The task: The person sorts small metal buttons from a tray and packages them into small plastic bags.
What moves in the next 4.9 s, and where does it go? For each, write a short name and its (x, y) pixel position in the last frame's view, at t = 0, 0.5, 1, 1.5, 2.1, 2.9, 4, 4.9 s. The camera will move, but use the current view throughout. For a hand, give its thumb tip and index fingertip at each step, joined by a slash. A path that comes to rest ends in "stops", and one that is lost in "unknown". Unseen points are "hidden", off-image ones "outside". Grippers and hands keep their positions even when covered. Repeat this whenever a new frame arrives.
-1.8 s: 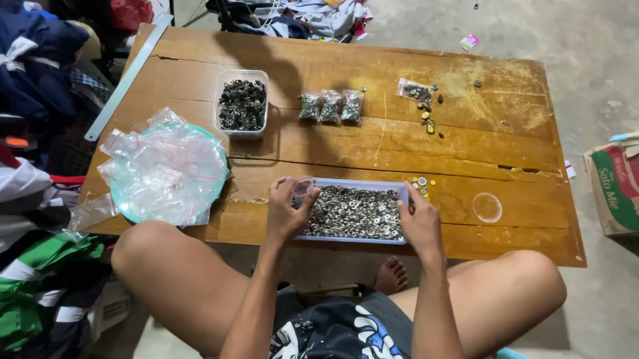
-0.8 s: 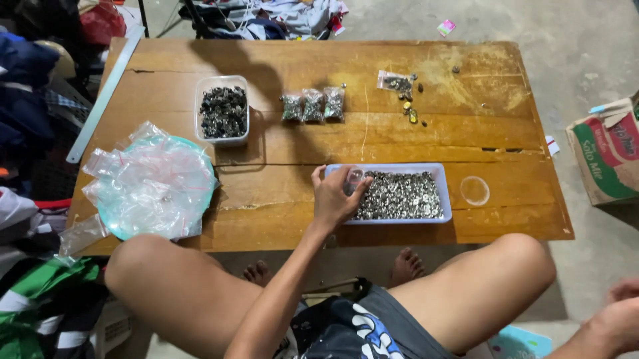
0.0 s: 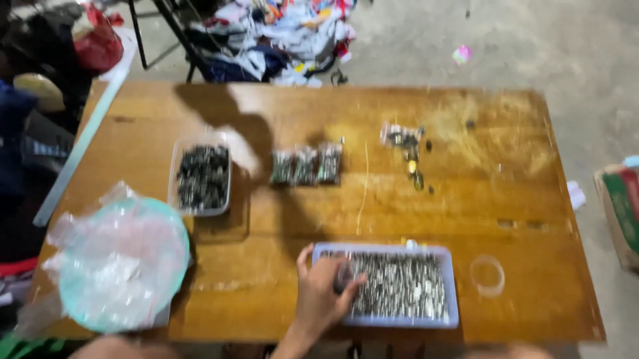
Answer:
lavender tray of metal buttons: (384, 285) (330, 281) (298, 207) (302, 206) (301, 216) (301, 197) stops
small clear zip bag: (344, 274) (289, 272) (260, 193) (259, 193) (260, 206) (299, 206) (320, 202) (315, 203)
turquoise plate of empty plastic bags: (124, 263) (124, 263) (124, 263) (124, 263) (124, 263) (124, 263) (124, 263) (81, 206)
left hand: (366, 278)/(351, 271) (309, 274)/(298, 259) (275, 199)/(264, 186) (278, 192)/(267, 184) (279, 206)/(268, 195) (311, 211)/(305, 190) (32, 251)/(19, 253) (90, 251)/(83, 243)
right hand: (529, 295)/(534, 293) (528, 279)/(533, 277) (589, 275)/(592, 272) unknown

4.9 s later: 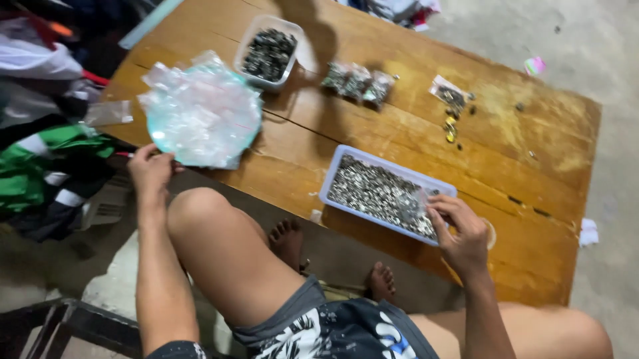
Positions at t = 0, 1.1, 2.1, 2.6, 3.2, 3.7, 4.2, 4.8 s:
small clear zip bag: (414, 204) (413, 199) (431, 205) (428, 211) (388, 186) (387, 184) (394, 183) (397, 175)
turquoise plate of empty plastic bags: (204, 115) (256, 144) (287, 137) stops
left hand: (170, 155)/(166, 144) (221, 180)/(219, 171) (396, 221)/(419, 174) (432, 229)/(440, 203) (403, 202)/(404, 173) (400, 192)/(405, 171) (406, 196)/(408, 171) (411, 187)/(410, 159)
right hand: (428, 211)/(428, 208) (426, 201)/(426, 201) (426, 212)/(435, 212) (434, 220)/(439, 219) (419, 212)/(422, 197) (412, 202)/(409, 197) stops

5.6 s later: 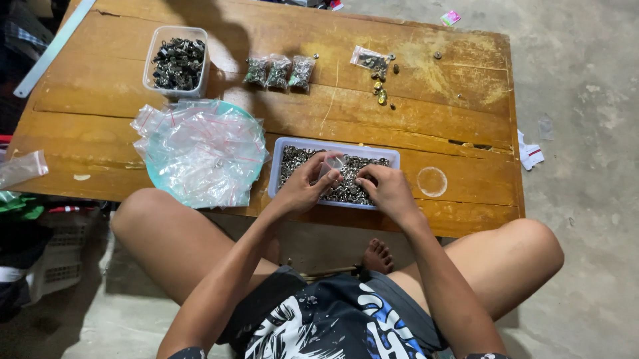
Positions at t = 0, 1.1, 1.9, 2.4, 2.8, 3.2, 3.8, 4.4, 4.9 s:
small clear zip bag: (329, 170) (351, 186) (325, 169) (325, 173) (333, 172) (337, 177) (341, 177) (345, 180) (336, 171)
left hand: (338, 171)/(343, 153) (362, 195)/(362, 170) (342, 174)/(332, 157) (339, 175)/(334, 160) (347, 185)/(337, 155) (349, 187)/(345, 163) (357, 186)/(351, 165) (353, 193)/(351, 170) (350, 177)/(347, 163)
right hand: (358, 181)/(357, 175) (357, 179)/(351, 172) (352, 183)/(346, 179) (350, 175)/(349, 169) (355, 180)/(352, 173) (360, 180)/(355, 175) (362, 172)/(354, 164) (358, 177)/(346, 168) (366, 174)/(359, 165)

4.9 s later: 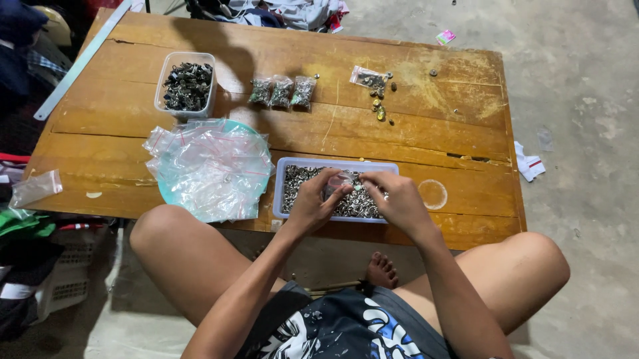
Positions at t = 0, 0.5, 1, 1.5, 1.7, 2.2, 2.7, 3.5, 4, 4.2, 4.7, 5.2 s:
small clear zip bag: (337, 184) (337, 182) (339, 180) (350, 191) (350, 198) (343, 211) (329, 187) (344, 182) (345, 179) (345, 179) (346, 180) (350, 186)
left hand: (351, 190)/(347, 176) (352, 189)/(346, 175) (352, 190)/(345, 171) (357, 200)/(348, 178) (359, 209)/(351, 186) (357, 213)/(348, 199) (348, 190)/(335, 179) (359, 189)/(349, 173) (360, 188)/(350, 173) (360, 189)/(349, 172) (359, 190)/(350, 172) (359, 197)/(354, 172)
right hand: (367, 186)/(359, 178) (359, 200)/(354, 193) (361, 191)/(357, 184) (364, 182)/(360, 174) (364, 179)/(357, 171) (353, 201)/(343, 187) (354, 205)/(349, 189) (363, 187)/(356, 178) (361, 185)/(358, 179) (363, 185)/(359, 179) (361, 183)/(358, 178) (357, 173)/(356, 167)

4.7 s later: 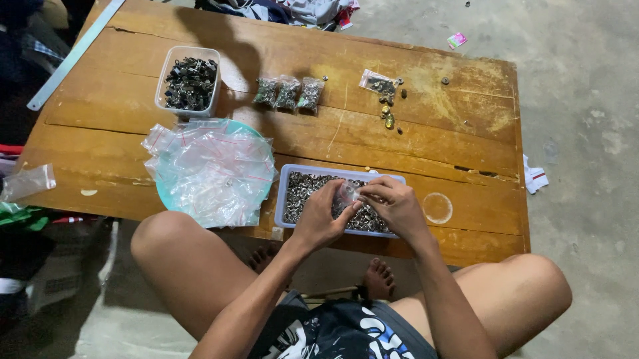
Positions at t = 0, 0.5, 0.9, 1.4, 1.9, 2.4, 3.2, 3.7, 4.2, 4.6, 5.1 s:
small clear zip bag: (346, 195) (351, 202) (344, 198) (334, 190) (339, 192) (339, 191) (350, 199) (347, 200) (340, 193) (331, 182) (330, 188)
left hand: (360, 207)/(351, 187) (360, 214)/(356, 187) (358, 205)/(352, 190) (350, 190)/(341, 183) (356, 196)/(345, 186) (358, 197)/(347, 187) (359, 206)/(350, 187) (357, 209)/(350, 189) (354, 200)/(347, 186) (340, 199)/(334, 167) (349, 197)/(341, 180)
right hand: (362, 198)/(360, 194) (359, 192)/(359, 186) (369, 183)/(362, 182) (351, 210)/(342, 201) (368, 194)/(360, 185) (366, 197)/(359, 186) (370, 188)/(366, 179) (360, 194)/(350, 189) (371, 187)/(367, 178) (376, 189)/(366, 181) (364, 200)/(354, 193)

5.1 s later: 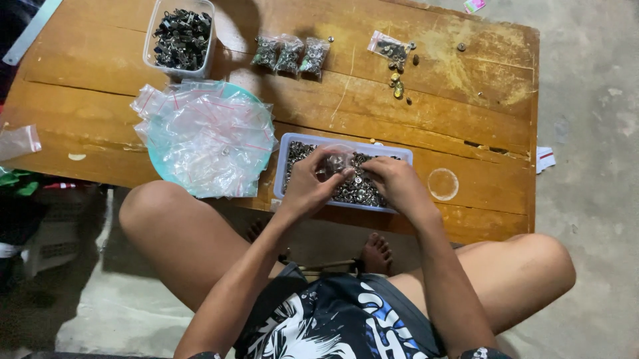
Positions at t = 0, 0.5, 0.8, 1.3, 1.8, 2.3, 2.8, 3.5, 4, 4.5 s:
small clear zip bag: (335, 163) (335, 163) (345, 168) (352, 178) (350, 172) (347, 168) (338, 164) (346, 173) (352, 178) (351, 172)
left hand: (355, 173)/(347, 154) (353, 167)/(346, 155) (357, 178)/(351, 164) (358, 188)/(359, 166) (356, 180)/(358, 168) (360, 174)/(356, 163) (352, 166)/(346, 158) (358, 178)/(354, 165) (361, 188)/(360, 169) (366, 178)/(362, 170)
right hand: (369, 176)/(360, 168) (370, 176)/(364, 165) (381, 163)/(374, 150) (368, 172)/(356, 165) (383, 169)/(373, 161) (373, 170)/(367, 165) (366, 173)/(361, 166) (368, 173)/(362, 165) (366, 179)/(357, 169) (364, 182)/(363, 172)

